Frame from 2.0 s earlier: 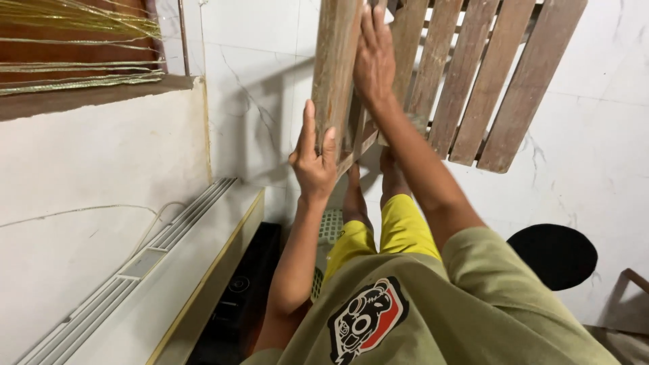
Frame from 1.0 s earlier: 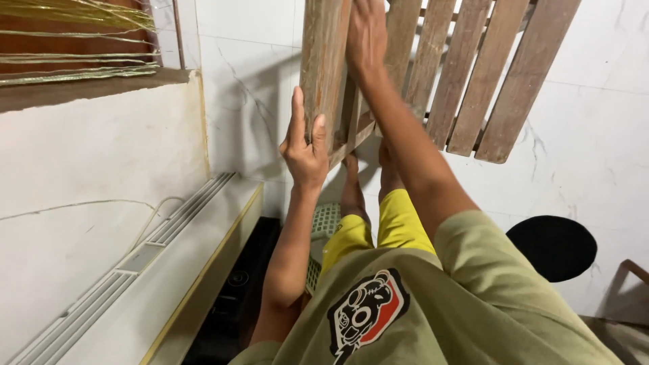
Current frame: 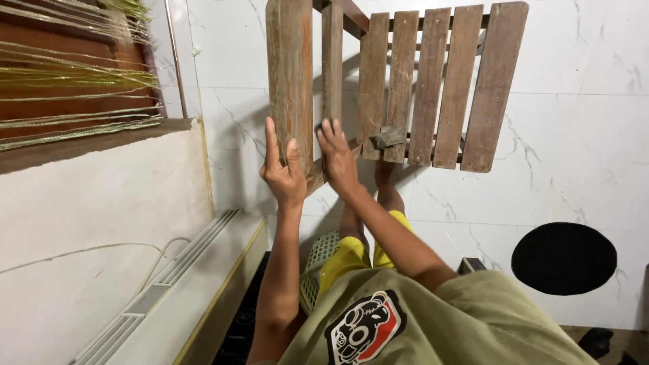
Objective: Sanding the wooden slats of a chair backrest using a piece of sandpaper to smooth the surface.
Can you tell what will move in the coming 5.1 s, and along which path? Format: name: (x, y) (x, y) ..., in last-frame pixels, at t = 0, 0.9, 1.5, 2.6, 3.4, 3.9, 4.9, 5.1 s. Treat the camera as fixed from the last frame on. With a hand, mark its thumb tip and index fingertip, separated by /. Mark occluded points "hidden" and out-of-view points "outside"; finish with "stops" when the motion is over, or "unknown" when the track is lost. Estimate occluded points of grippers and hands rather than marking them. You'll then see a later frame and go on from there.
dark folded piece of sandpaper: (322, 129) (327, 124) (331, 121) (332, 128) (334, 53) (334, 45) (344, 48) (340, 74)
left hand: (289, 138)/(267, 118) (289, 139)/(267, 119) (298, 140)/(274, 121) (301, 144)/(277, 126) (307, 146)/(283, 128) (301, 146)/(277, 129) (315, 144)/(293, 127) (314, 144)/(291, 126)
right hand: (328, 149)/(317, 131) (323, 131)/(327, 117) (323, 122)/(328, 109) (326, 133)/(333, 123) (332, 63)/(332, 59) (329, 38)/(332, 36) (341, 48)/(337, 47) (335, 82)/(341, 73)

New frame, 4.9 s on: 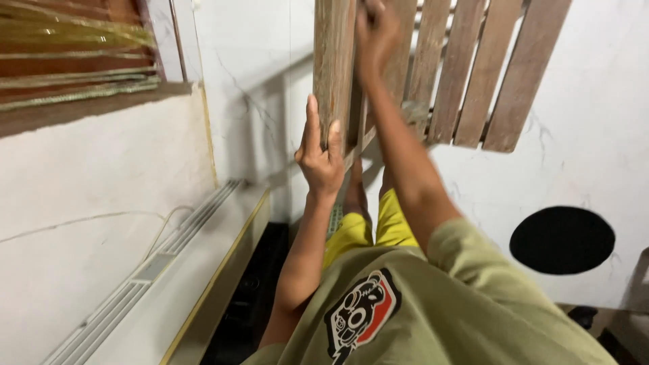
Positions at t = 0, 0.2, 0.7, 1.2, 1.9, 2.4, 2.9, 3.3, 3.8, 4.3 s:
dark folded piece of sandpaper: (367, 10) (360, 41) outside (354, 46) (349, 111) (350, 116) (352, 83) (354, 70) (349, 98) (349, 38)
left hand: (334, 124)/(311, 104) (332, 125)/(308, 103) (330, 127)/(306, 106) (322, 124)/(298, 103) (321, 119)/(298, 96) (323, 121)/(299, 97) (324, 124)/(301, 101) (323, 123)/(300, 100) (318, 123)/(293, 99) (314, 119)/(291, 96)
right hand: (365, 10)/(359, 9) (354, 50)/(361, 40) outside (352, 50)/(358, 27) (342, 110)/(352, 99) (342, 120)/(351, 106) (345, 89)/(355, 74) (346, 74)/(352, 62) (342, 100)/(351, 89) (345, 40)/(347, 31)

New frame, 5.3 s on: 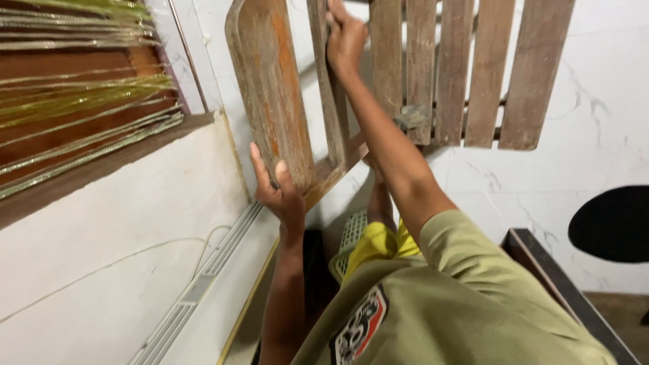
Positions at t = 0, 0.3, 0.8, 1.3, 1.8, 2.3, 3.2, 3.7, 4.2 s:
dark folded piece of sandpaper: (331, 19) (331, 17) (326, 27) (325, 30) (327, 20) (311, 172) hidden hidden (279, 158)
left hand: (277, 165)/(249, 148) (279, 165)/(252, 149) (278, 165)/(252, 149) (277, 164)/(250, 149) (276, 163)/(249, 147) (280, 170)/(254, 145) (268, 176)/(253, 144) (264, 175)/(255, 144) (262, 173)/(252, 145)
right hand: (329, 17)/outside (329, 23)/(328, 5) (329, 41)/(325, 20) (334, 50)/(321, 19) (327, 24)/(325, 4) (314, 184)/(305, 169) (285, 156)/(282, 116) (278, 175)/(278, 135) (272, 152)/(275, 113)

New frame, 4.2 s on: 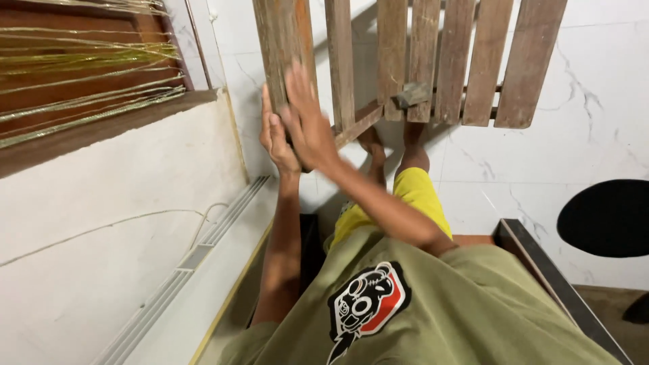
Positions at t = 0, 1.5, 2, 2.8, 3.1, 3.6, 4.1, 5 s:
dark folded piece of sandpaper: (290, 99) (273, 12) (281, 2) (267, 8) (266, 16) outside (271, 25) (291, 3)
right hand: (285, 92)/(289, 53) (264, 24)/outside outside (255, 3)/outside (257, 21)/outside outside (269, 37)/outside (280, 6)/outside

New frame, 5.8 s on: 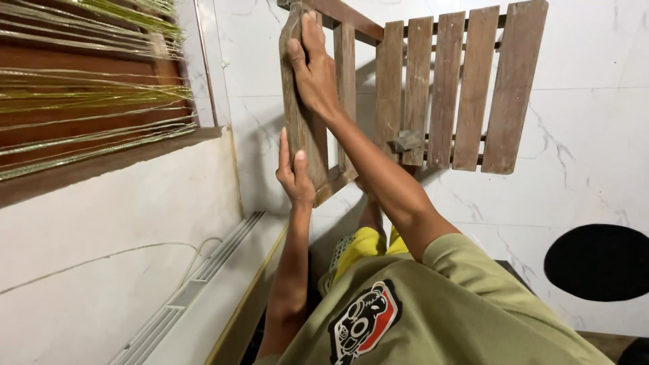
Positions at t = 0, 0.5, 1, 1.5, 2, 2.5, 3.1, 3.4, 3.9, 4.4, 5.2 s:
dark folded piece of sandpaper: (304, 39) (312, 133) (316, 119) (310, 80) (312, 64) (314, 69) (316, 164) (313, 90) (309, 156) (316, 193) (313, 77)
right hand: (295, 45)/(309, 12) (306, 110)/(311, 80) (312, 123)/(315, 94) (305, 93)/(310, 62) (307, 83)/(314, 50) (306, 93)/(318, 60) (308, 167)/(313, 136) (306, 116)/(313, 82) (303, 189)/(306, 151) (310, 199)/(313, 166) (309, 95)/(316, 61)

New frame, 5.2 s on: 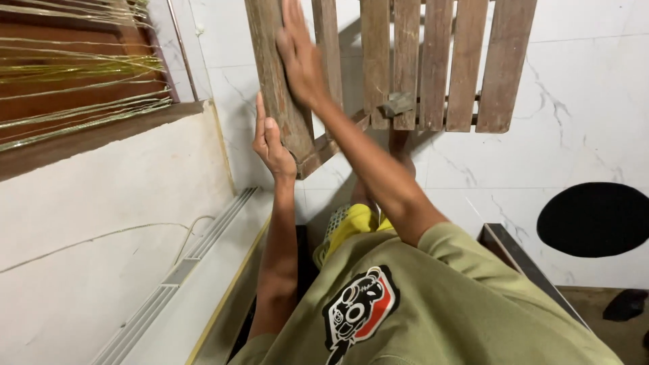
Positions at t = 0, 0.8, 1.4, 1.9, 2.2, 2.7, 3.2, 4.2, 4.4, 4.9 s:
dark folded piece of sandpaper: (285, 25) (294, 65) (285, 43) (287, 76) (279, 34) (283, 57) (279, 50) (286, 133) (273, 66) (289, 56)
left hand: (267, 121)/(255, 98) (267, 116)/(252, 92) (268, 118)/(254, 96) (270, 119)/(254, 99) (269, 118)/(254, 96) (269, 121)/(255, 100) (266, 118)/(251, 97) (256, 132)/(259, 103) (254, 128)/(258, 97) (258, 120)/(254, 89)
right hand: (282, 47)/(287, 6) (292, 86)/(295, 52) (285, 61)/(288, 25) (284, 83)/(286, 44) (281, 57)/(277, 18) (279, 71)/(280, 31) (273, 66)/(273, 27) (281, 146)/(278, 110) (272, 80)/(267, 41) (286, 67)/(285, 32)

